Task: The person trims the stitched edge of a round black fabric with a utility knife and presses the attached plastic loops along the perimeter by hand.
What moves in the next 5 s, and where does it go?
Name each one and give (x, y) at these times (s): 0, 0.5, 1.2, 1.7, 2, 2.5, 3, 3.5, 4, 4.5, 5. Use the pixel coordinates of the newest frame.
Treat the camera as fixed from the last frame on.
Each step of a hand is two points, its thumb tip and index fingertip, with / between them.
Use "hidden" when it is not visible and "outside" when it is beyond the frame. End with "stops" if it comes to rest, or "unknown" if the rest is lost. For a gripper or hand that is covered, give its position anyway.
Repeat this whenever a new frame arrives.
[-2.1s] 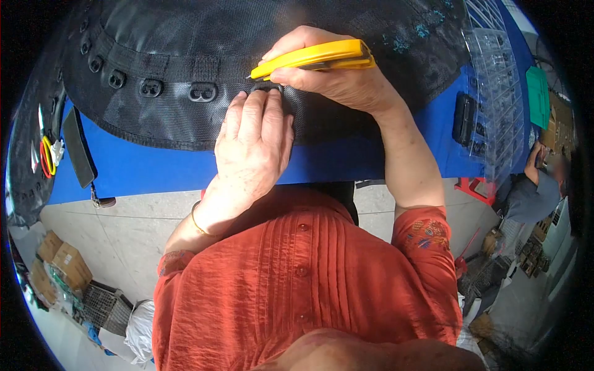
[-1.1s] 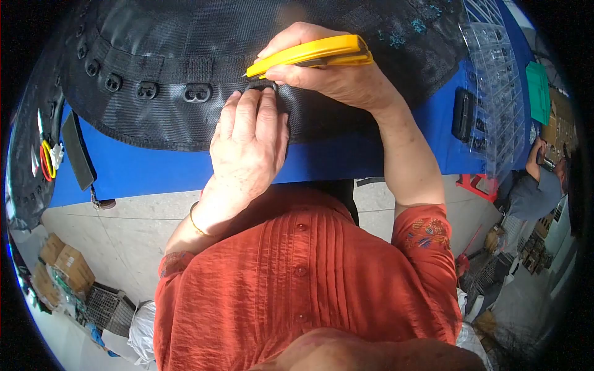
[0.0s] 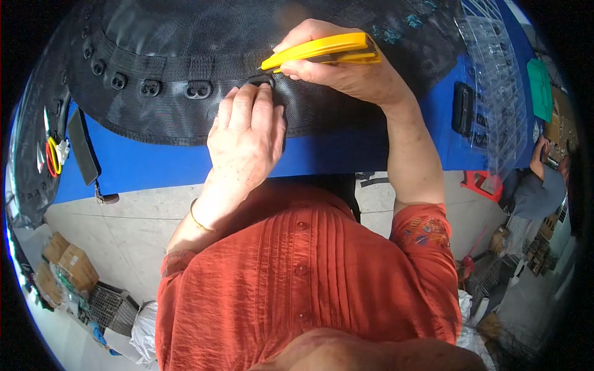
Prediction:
yellow utility knife: (321, 50) (326, 48) (328, 47) (331, 47) (340, 41) (343, 36) (317, 47) (298, 50) (297, 49) (305, 52) (323, 46)
right hand: (293, 77)/(290, 64) (296, 77)/(294, 64) (302, 71)/(297, 58) (302, 70)/(299, 59) (309, 59)/(304, 50) (308, 49)/(301, 36) (284, 71)/(275, 51) (271, 77)/(263, 62) (269, 77)/(261, 63) (275, 75)/(269, 61) (292, 73)/(287, 61)

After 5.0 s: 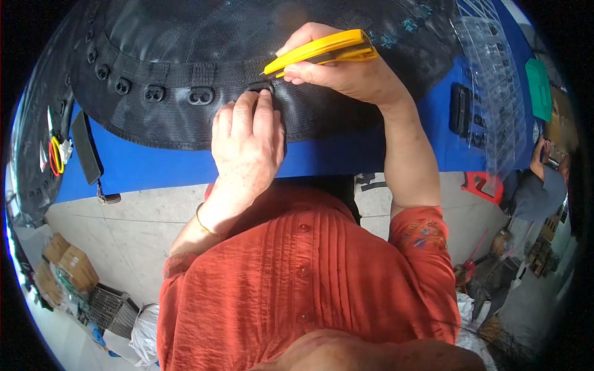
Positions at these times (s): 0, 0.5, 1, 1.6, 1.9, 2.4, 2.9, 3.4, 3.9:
yellow utility knife: (320, 50) (328, 44) (334, 33) (335, 30) (343, 27) (343, 29) (335, 32) (335, 29) (343, 28)
left hand: (274, 113)/(269, 89) (275, 114)/(269, 91) (267, 98)/(257, 80) (253, 64)/(241, 67) (259, 91)/(252, 87) (267, 93)/(244, 82) (268, 93)/(244, 83) (271, 88)/(249, 78) (262, 98)/(259, 80)
right hand: (291, 76)/(286, 65) (298, 66)/(292, 57) (304, 45)/(295, 42) (304, 40)/(296, 37) (315, 26)/(306, 31) (326, 24)/(304, 20) (315, 34)/(302, 22) (316, 28)/(304, 20) (322, 28)/(311, 19)

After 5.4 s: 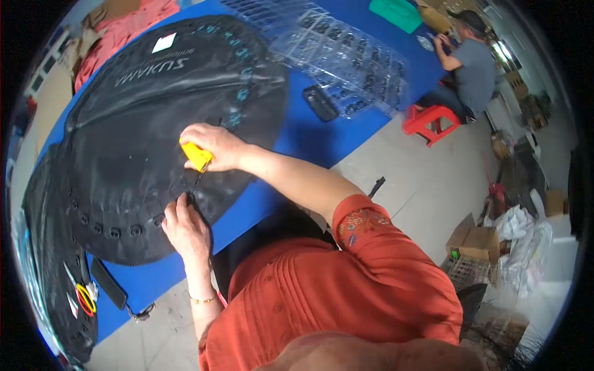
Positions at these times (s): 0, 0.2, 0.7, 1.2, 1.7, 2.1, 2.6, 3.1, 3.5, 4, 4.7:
yellow utility knife: (196, 155) (196, 158) (196, 160) (191, 147) stops
left hand: (189, 208)/(183, 194) (190, 208)/(182, 194) (189, 207)/(182, 194) (188, 206)/(179, 193) (190, 203)/(179, 191) (191, 203)/(181, 193) (191, 204)/(179, 195) (271, 201)/(270, 201) (251, 300)/(236, 291) (168, 309)/(164, 304) (219, 246)/(167, 237)
right hand: (189, 169)/(186, 144) (196, 180)/(186, 147) (207, 192)/(186, 145) (203, 169)/(193, 138) (203, 167)/(193, 139) (201, 169)/(195, 139) (200, 171)/(195, 140) (212, 136)/(211, 122) (227, 134)/(225, 120) (227, 129)/(224, 120) (229, 128)/(226, 121)

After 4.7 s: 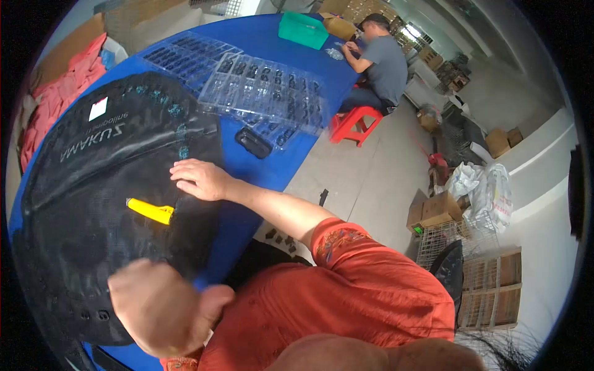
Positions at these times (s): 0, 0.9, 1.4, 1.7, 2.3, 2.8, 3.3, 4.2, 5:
left hand: (230, 281)/(178, 293) (199, 338)/(180, 304) (220, 337)/(203, 302) (225, 350)/(213, 315) (263, 330)/(258, 331) (247, 348)/(235, 345) outside outside (177, 281)/(171, 281)

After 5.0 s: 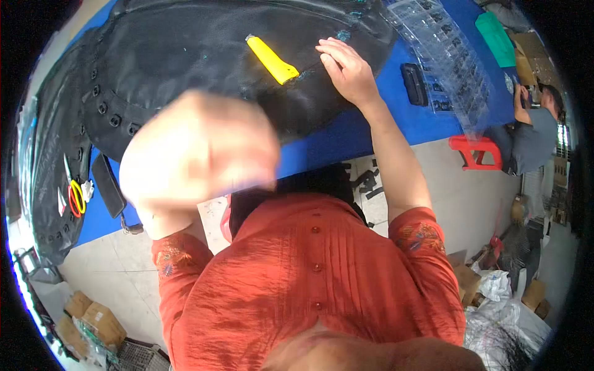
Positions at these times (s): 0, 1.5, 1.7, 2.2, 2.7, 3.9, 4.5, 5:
yellow utility knife: (272, 60) (272, 60) (272, 60) (272, 60) (272, 60) (272, 60) (260, 57) (242, 79)
left hand: (258, 147)/(249, 143) (245, 125)/(231, 105) (240, 114)/(231, 106) (235, 103)/(231, 105) (204, 82)/(187, 72) (201, 80)/(175, 60) (202, 86)/(190, 78) (249, 140)/(230, 115)
right hand: (324, 57)/(321, 49) (325, 55)/(321, 47) (325, 55)/(321, 47) (325, 55)/(322, 48) (323, 55)/(321, 47) (315, 61)/(315, 47) (262, 73)/(256, 50) (238, 81)/(235, 68)

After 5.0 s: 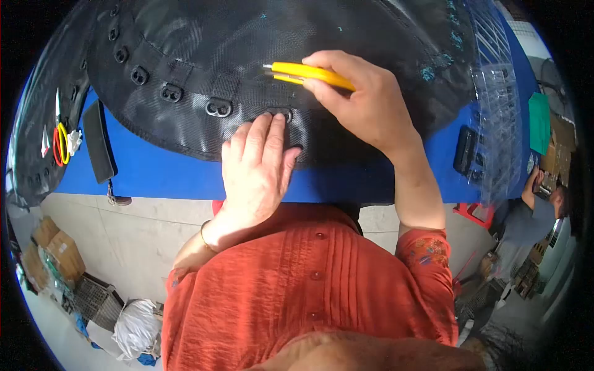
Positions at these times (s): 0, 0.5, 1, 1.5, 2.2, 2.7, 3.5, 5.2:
yellow utility knife: (316, 77) (324, 102) (314, 105) (315, 103) (316, 104) (329, 105) (313, 105) (311, 105)
right hand: (314, 82)/(318, 63) (323, 102)/(319, 83) (314, 107)/(312, 91) (318, 106)/(314, 90) (323, 107)/(316, 92) (335, 110)/(337, 98) (321, 108)/(316, 92) (316, 108)/(314, 94)

